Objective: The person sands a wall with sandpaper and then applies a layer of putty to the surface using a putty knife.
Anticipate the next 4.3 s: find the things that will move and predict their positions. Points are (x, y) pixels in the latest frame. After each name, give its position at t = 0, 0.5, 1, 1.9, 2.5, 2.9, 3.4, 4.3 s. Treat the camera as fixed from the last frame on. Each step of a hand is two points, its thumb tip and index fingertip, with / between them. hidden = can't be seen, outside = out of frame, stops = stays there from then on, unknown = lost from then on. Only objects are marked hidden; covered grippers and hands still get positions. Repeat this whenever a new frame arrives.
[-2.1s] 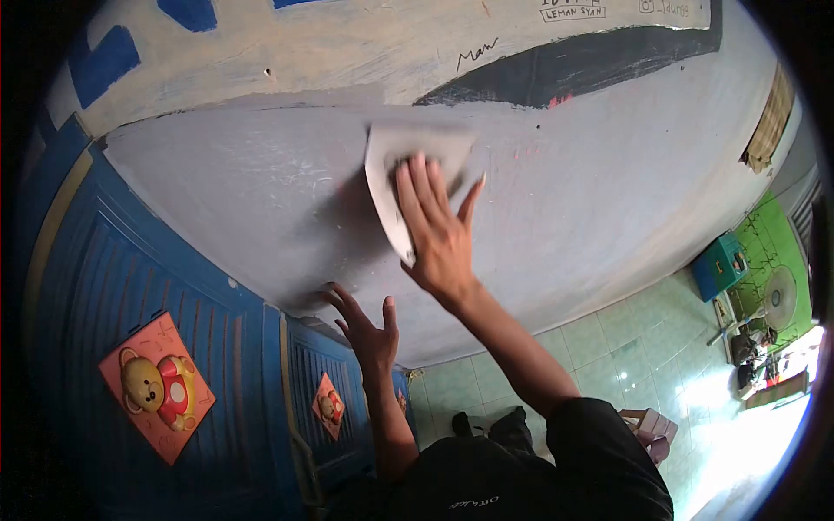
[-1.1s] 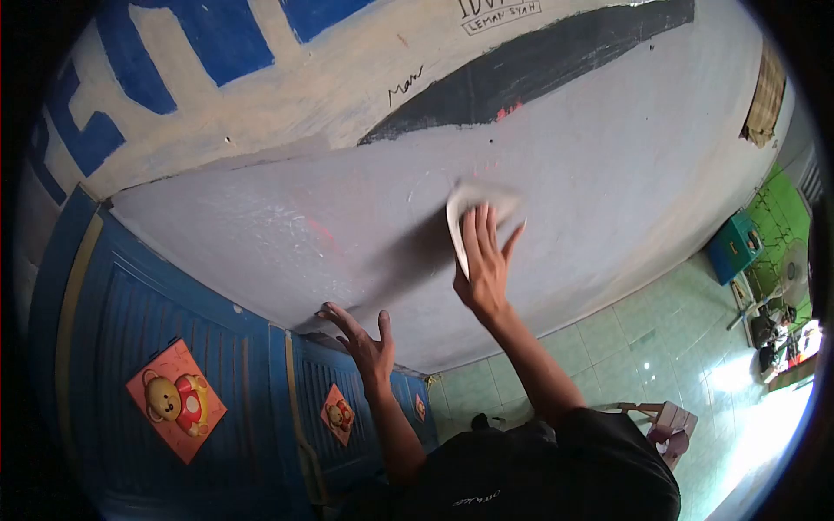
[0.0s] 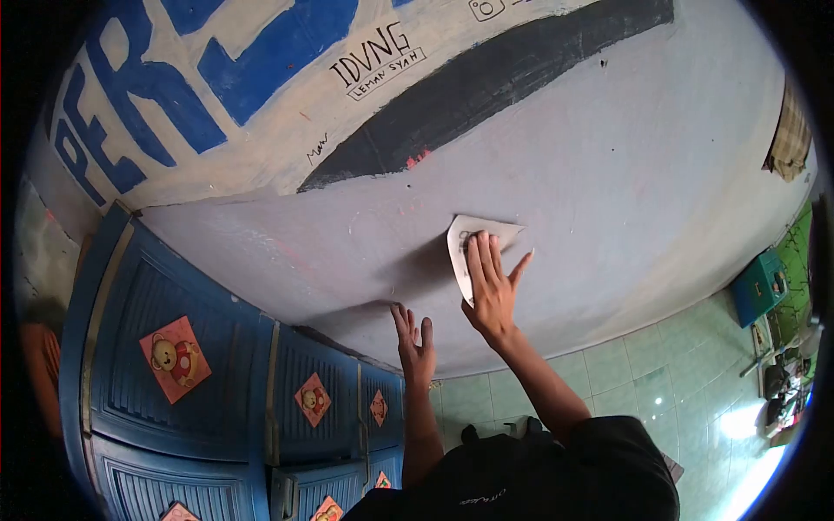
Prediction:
sheet of sandpaper: (477, 247) (484, 236) (479, 235) (482, 199) (560, 250) (584, 215) (588, 218) (449, 379)
right hand: (468, 274)/(472, 233) (482, 268)/(483, 221) (472, 267)/(476, 218) (472, 236)/(480, 190) (538, 272)/(556, 245) (554, 243)/(579, 211) (565, 246)/(584, 215) (448, 372)/(443, 361)

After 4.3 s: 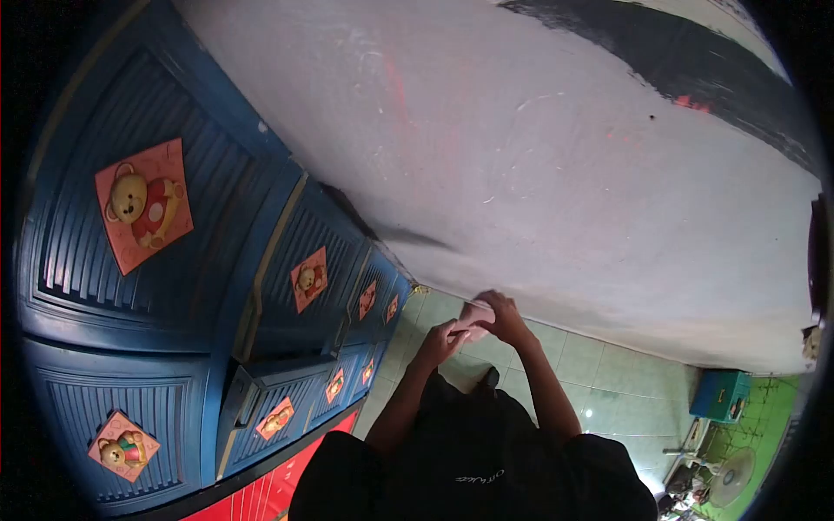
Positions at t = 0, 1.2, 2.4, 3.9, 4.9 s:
sheet of sandpaper: (474, 318) (473, 280) (490, 286) (474, 282) (456, 277)
left hand: (468, 329)/(459, 324) (475, 271)/(474, 260) (485, 267)/(496, 267) (471, 260)/(477, 261) (453, 257)/(458, 257)
right hand: (478, 311)/(480, 297) (572, 261)/(583, 251) (584, 248)/(664, 248) (594, 244)/(658, 241) unknown

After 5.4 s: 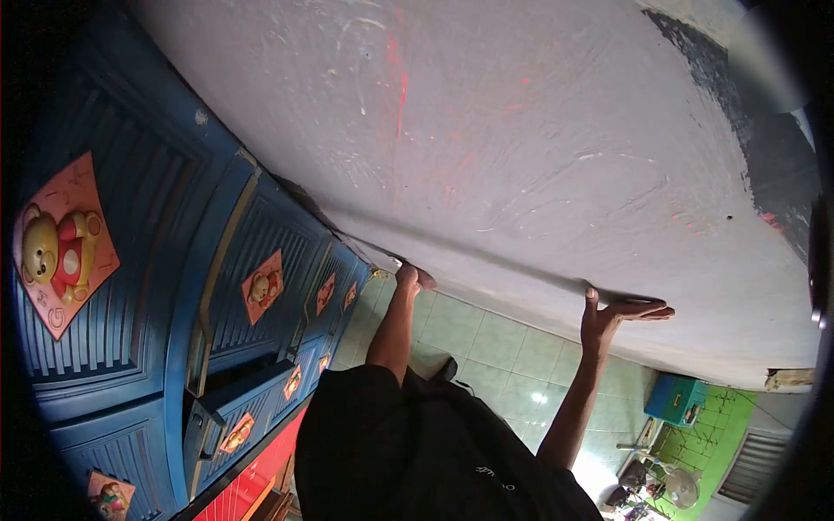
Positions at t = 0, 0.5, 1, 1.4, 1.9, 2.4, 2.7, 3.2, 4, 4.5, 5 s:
sheet of sandpaper: (413, 272) (423, 274) (434, 271) (430, 269) (424, 269) (429, 264) (437, 269) (423, 268) (426, 267) (435, 267) (464, 270)
left hand: (413, 251)/(420, 251) (419, 254)/(424, 250) (431, 253)/(438, 251) (432, 249)/(439, 253) (422, 253)/(427, 254) (425, 245)/(432, 248) (435, 253)/(441, 251) (419, 248)/(426, 246) (421, 240)/(429, 240) (434, 248)/(440, 246) (474, 277)/(456, 249)

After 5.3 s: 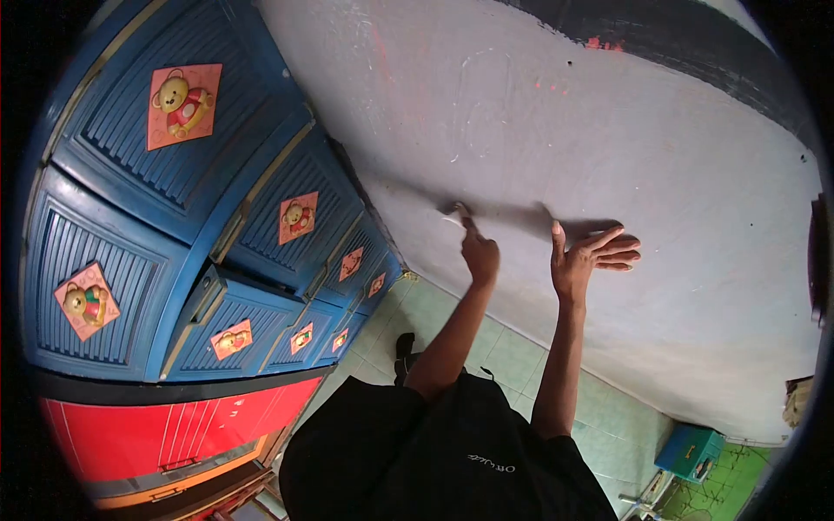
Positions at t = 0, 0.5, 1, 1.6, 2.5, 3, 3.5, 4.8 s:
sheet of sandpaper: (467, 229) (471, 236) (483, 242) (472, 247) (486, 243) (472, 247) (477, 247) (479, 243)
left hand: (479, 233)/(464, 209) (485, 245)/(472, 222) (490, 251)/(471, 226) (484, 247)/(475, 230) (502, 253)/(482, 228) (477, 240)/(469, 224) (485, 238)/(482, 224) (491, 246)/(472, 225)
right hand: (553, 224)/(625, 229) (590, 248)/(666, 270) (597, 258)/(662, 273) unknown

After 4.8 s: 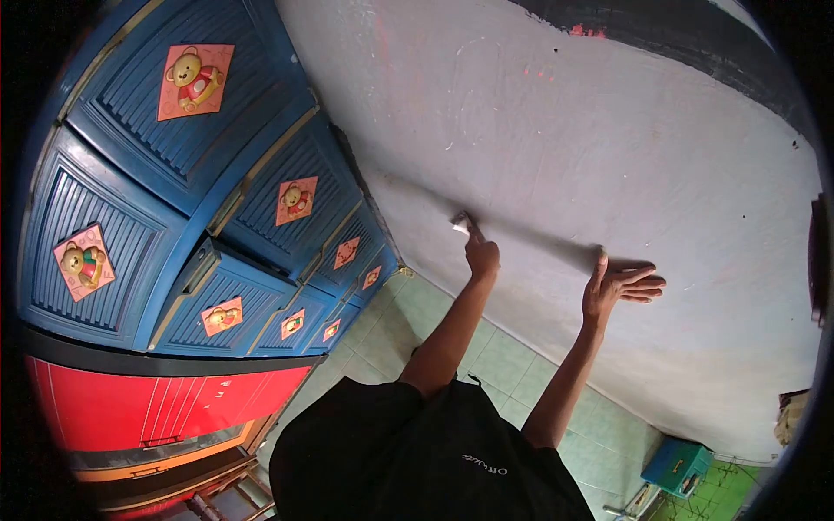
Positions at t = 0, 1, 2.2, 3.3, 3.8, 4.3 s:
sheet of sandpaper: (473, 236) (463, 233) (475, 247) (491, 260) (431, 230) (410, 228)
left hand: (484, 239)/(467, 218) (479, 238)/(465, 219) (480, 230)/(478, 225) (496, 238)/(490, 235) (433, 217)/(433, 212) (403, 209)/(415, 213)

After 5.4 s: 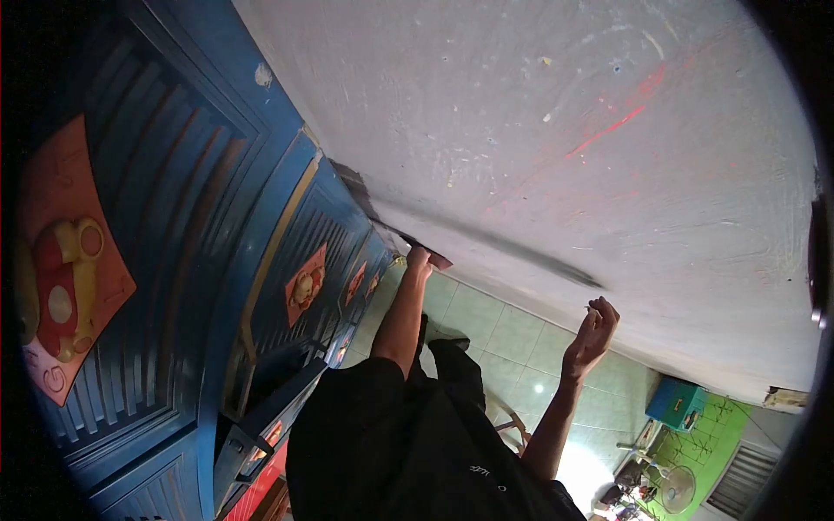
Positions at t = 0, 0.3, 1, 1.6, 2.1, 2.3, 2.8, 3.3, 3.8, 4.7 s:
sheet of sandpaper: (425, 253) (431, 253) (409, 244) (407, 243) (411, 247) (410, 244) stops
left hand: (432, 241)/(431, 232) (433, 247)/(428, 231) (410, 225)/(414, 221) (406, 235)/(412, 229) (414, 238)/(416, 231) (408, 230)/(408, 225) (409, 224)/(412, 218) (405, 221)/(414, 222) (409, 224)/(414, 219) (407, 221)/(410, 216)
right hand: (591, 311)/(598, 299) (589, 309)/(595, 293) (585, 304)/(594, 287) (574, 296)/(580, 280) (567, 288)/(578, 273) (565, 291)/(578, 274) (565, 309)/(580, 290) (563, 296)/(576, 278) (559, 279)/(573, 265) (553, 280)/(569, 266)

